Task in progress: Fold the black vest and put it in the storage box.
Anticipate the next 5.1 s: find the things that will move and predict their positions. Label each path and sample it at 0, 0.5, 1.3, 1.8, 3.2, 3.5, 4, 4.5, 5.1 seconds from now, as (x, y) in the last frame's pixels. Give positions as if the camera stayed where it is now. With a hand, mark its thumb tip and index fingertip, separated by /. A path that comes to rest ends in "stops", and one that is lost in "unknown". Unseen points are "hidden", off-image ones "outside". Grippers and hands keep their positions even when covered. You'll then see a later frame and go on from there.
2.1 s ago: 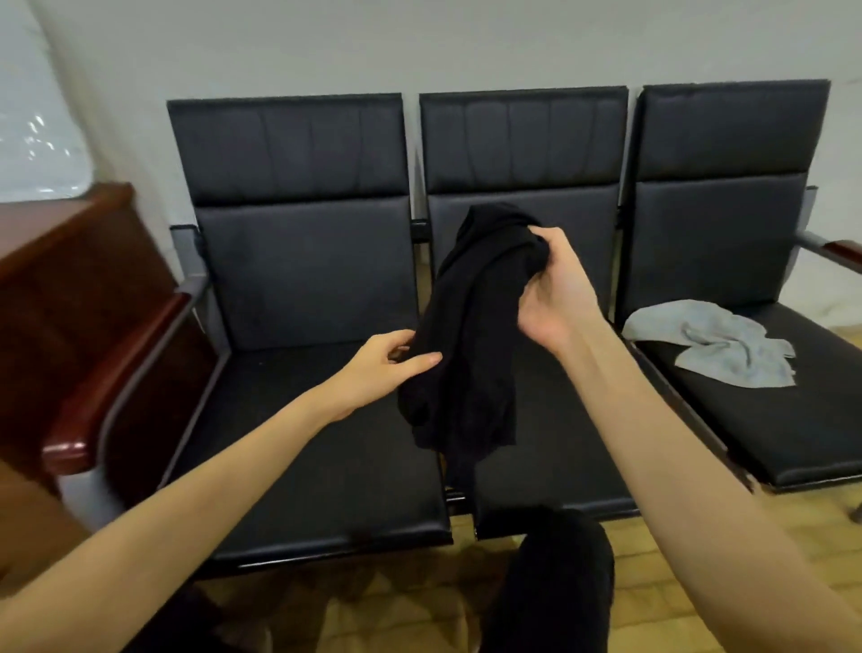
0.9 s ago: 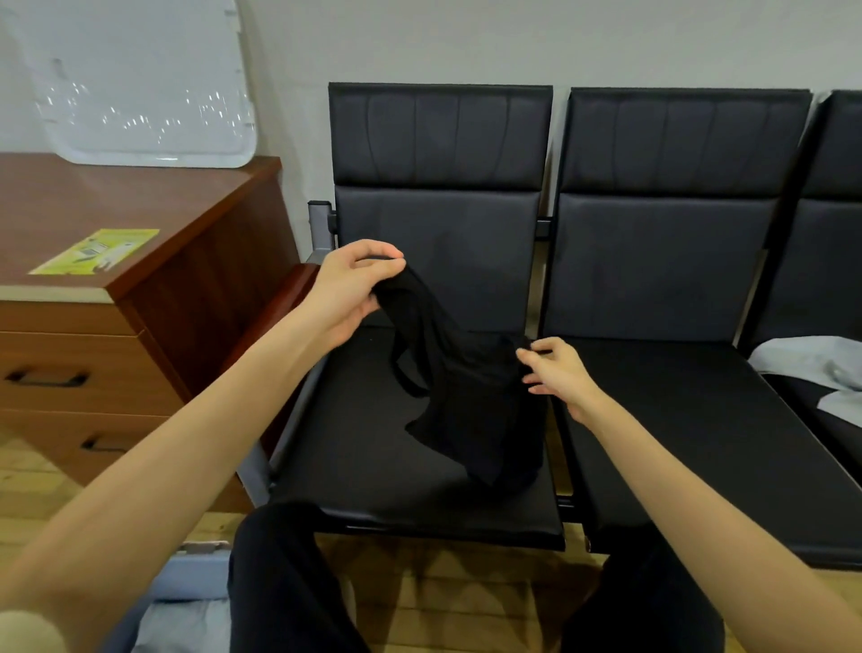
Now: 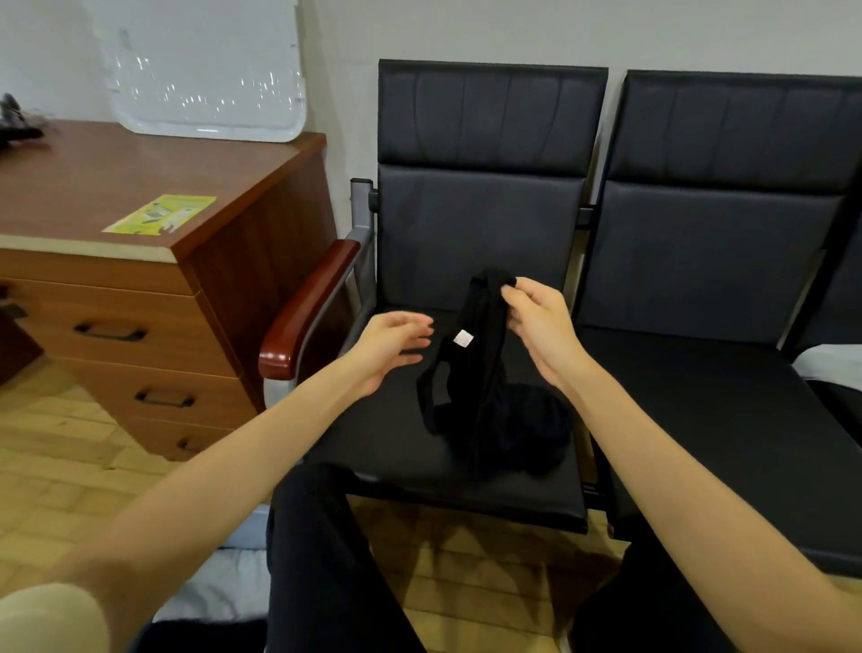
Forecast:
black vest: (485, 397) (503, 396) (509, 396) (510, 388) (516, 404) (526, 374) (555, 274) (503, 373) (482, 412)
left hand: (427, 327)/(435, 321) (454, 350)/(464, 367) (429, 313)/(430, 291) (419, 291)/(420, 261) (442, 315)/(446, 302) (426, 265)/(427, 265) outside (427, 142)/(420, 148) (433, 287)/(435, 290)
right hand: (503, 290)/(485, 298) (531, 297)/(523, 297) (576, 337)/(567, 316) (597, 347)/(576, 338) (609, 335)/(615, 326) (640, 299)/(647, 296) (724, 60)/(723, 52) (626, 180)/(624, 187) (569, 300)/(564, 304)

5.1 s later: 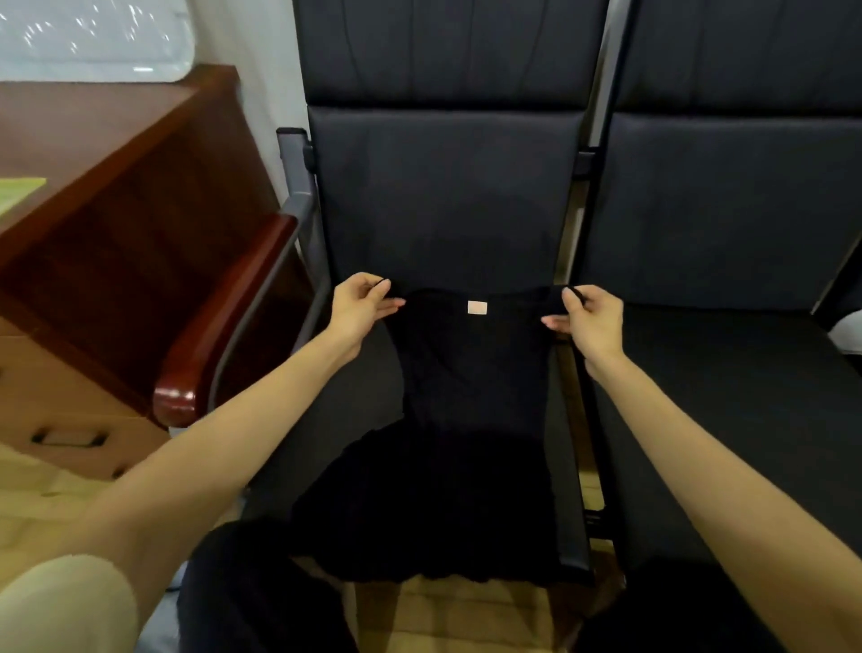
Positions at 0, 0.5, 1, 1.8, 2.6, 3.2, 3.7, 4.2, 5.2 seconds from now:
black vest: (458, 451) (447, 431) (446, 437) (453, 436) (450, 445) (453, 464) (439, 466) (437, 449) (440, 426)
left hand: (385, 285)/(387, 290) (401, 245)/(399, 244) (365, 345)/(343, 344) (334, 347)/(317, 343) (321, 468)/(307, 464) (307, 416)/(312, 419) (263, 526)/(259, 535) (362, 422)/(354, 394) (419, 283)/(427, 274)
right hand: (568, 293)/(561, 297) (520, 258)/(518, 264) (509, 361)/(524, 362) (522, 341)/(541, 331) (564, 538)/(593, 530) (612, 515)/(616, 521) (580, 570)/(610, 538) (513, 443)/(528, 405) (496, 295)/(503, 279)

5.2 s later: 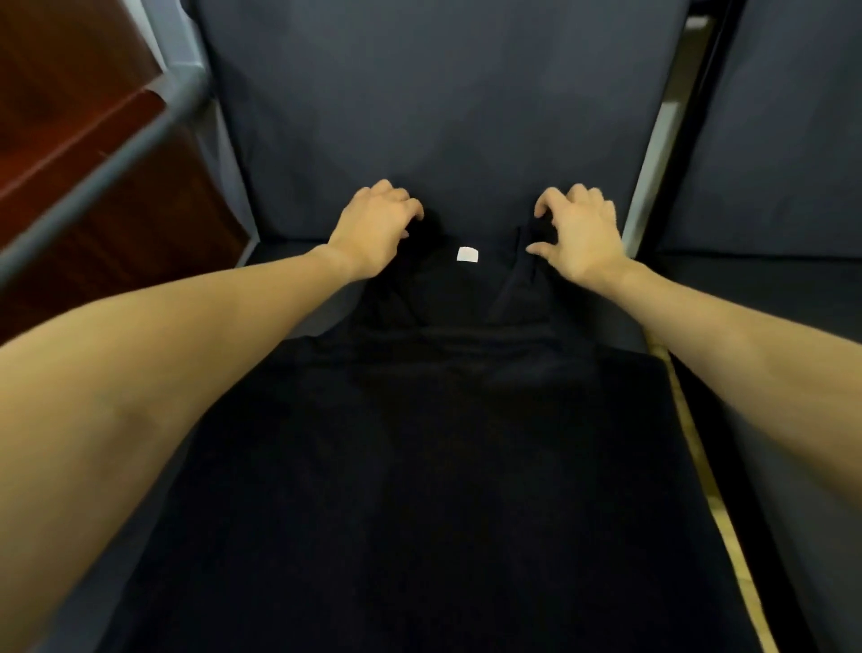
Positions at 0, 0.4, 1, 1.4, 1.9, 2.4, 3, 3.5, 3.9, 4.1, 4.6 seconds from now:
black vest: (438, 464) (440, 456) (442, 490) outside (434, 629) outside outside outside outside outside (426, 483)
left hand: (399, 223)/(414, 208) (376, 188)/(383, 188) (356, 155)/(358, 152) (292, 457)/(293, 448) outside/(303, 607) outside outside outside outside outside (181, 360)/(182, 350)
right hand: (531, 243)/(543, 214) (535, 231)/(541, 224) (607, 163)/(597, 145) (605, 468)/(600, 443) outside/(562, 615) outside outside outside outside outside (671, 397)/(665, 372)

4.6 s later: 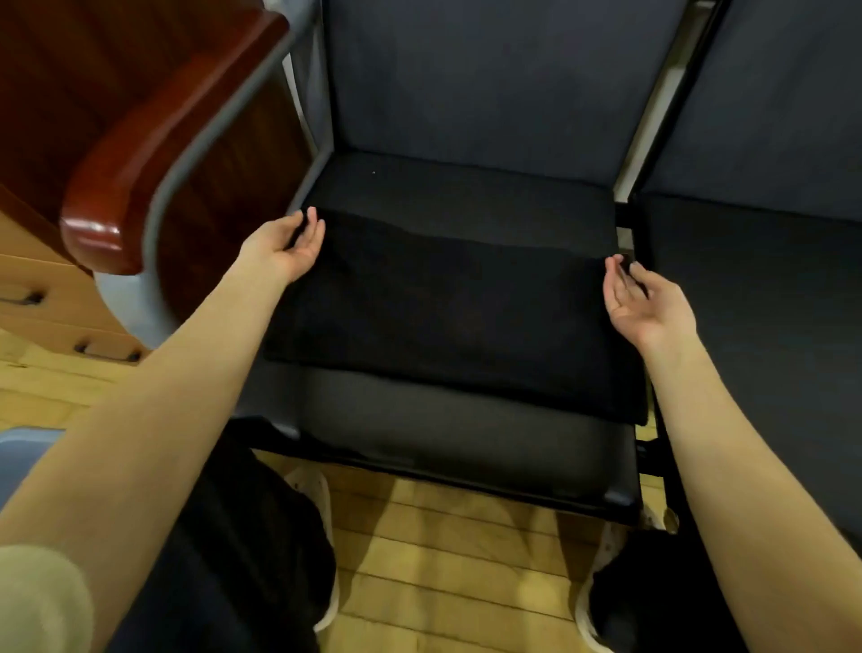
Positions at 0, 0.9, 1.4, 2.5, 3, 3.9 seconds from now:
black vest: (455, 314) (459, 310) (494, 338) (423, 316) (445, 334) (455, 352)
left hand: (307, 214)/(307, 208) (625, 416)/(625, 391) (617, 444)/(622, 439) (481, 405)/(517, 389) (537, 447)/(507, 434) (423, 375)/(436, 377)
right hand: (620, 273)/(622, 263) (587, 279)/(616, 275) (645, 307)/(653, 299) (541, 273)/(561, 260) (546, 308)/(572, 300) (476, 232)/(485, 218)

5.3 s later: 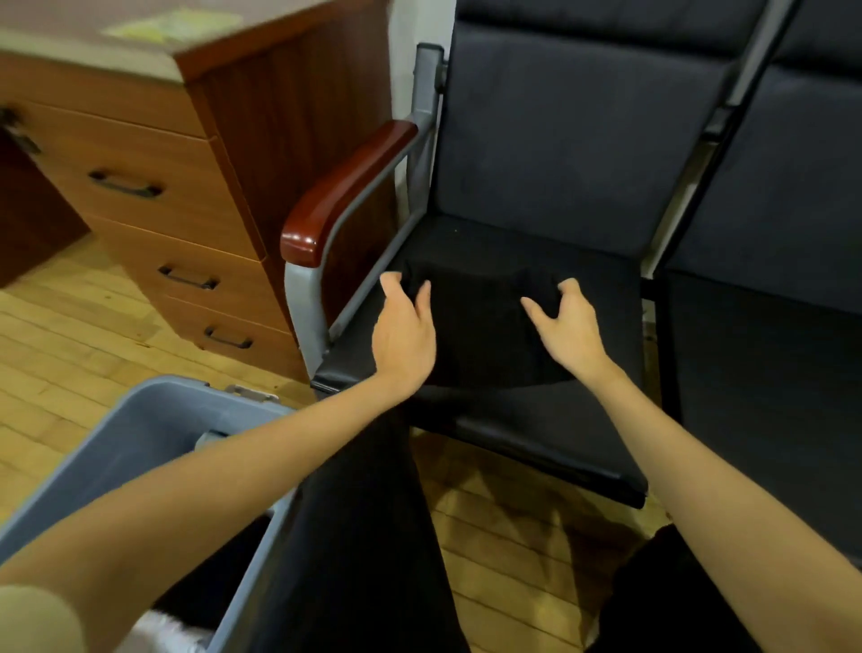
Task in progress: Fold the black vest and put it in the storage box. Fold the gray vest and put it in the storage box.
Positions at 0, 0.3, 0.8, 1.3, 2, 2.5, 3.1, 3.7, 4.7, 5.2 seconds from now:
black vest: (482, 327) (280, 353) outside outside outside hidden hidden hidden hidden hidden
left hand: (424, 281)/(409, 278) (235, 274)/(227, 273) outside (60, 604)/(67, 585) (146, 404)/(138, 371) (424, 218)/(423, 166) outside outside outside outside
right hand: (525, 298)/(550, 293) (390, 285)/(418, 272) (135, 525)/(162, 466) outside/(128, 651) (190, 393)/(216, 347) (524, 260)/(555, 209) outside outside outside outside

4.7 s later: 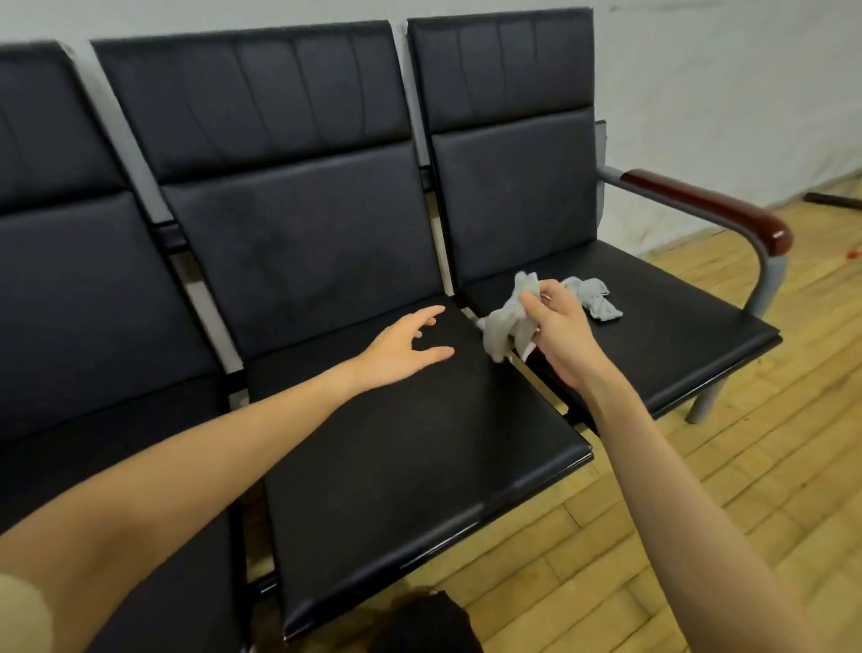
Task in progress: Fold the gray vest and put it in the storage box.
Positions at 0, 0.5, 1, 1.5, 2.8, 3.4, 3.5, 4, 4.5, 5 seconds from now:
gray vest: (532, 310) (437, 426) (291, 490) (197, 559) (198, 558) outside outside outside outside (117, 562)
left hand: (453, 349)/(444, 305) (397, 404)/(412, 406) (67, 431)/(94, 416) outside (194, 495)/(212, 486) outside unknown
right hand: (519, 294)/(517, 303) (415, 265)/(403, 278) (315, 587)/(334, 491) (253, 605)/(261, 590) (336, 474)/(334, 472) outside outside outside (48, 453)/(50, 461) (99, 352)/(92, 359)

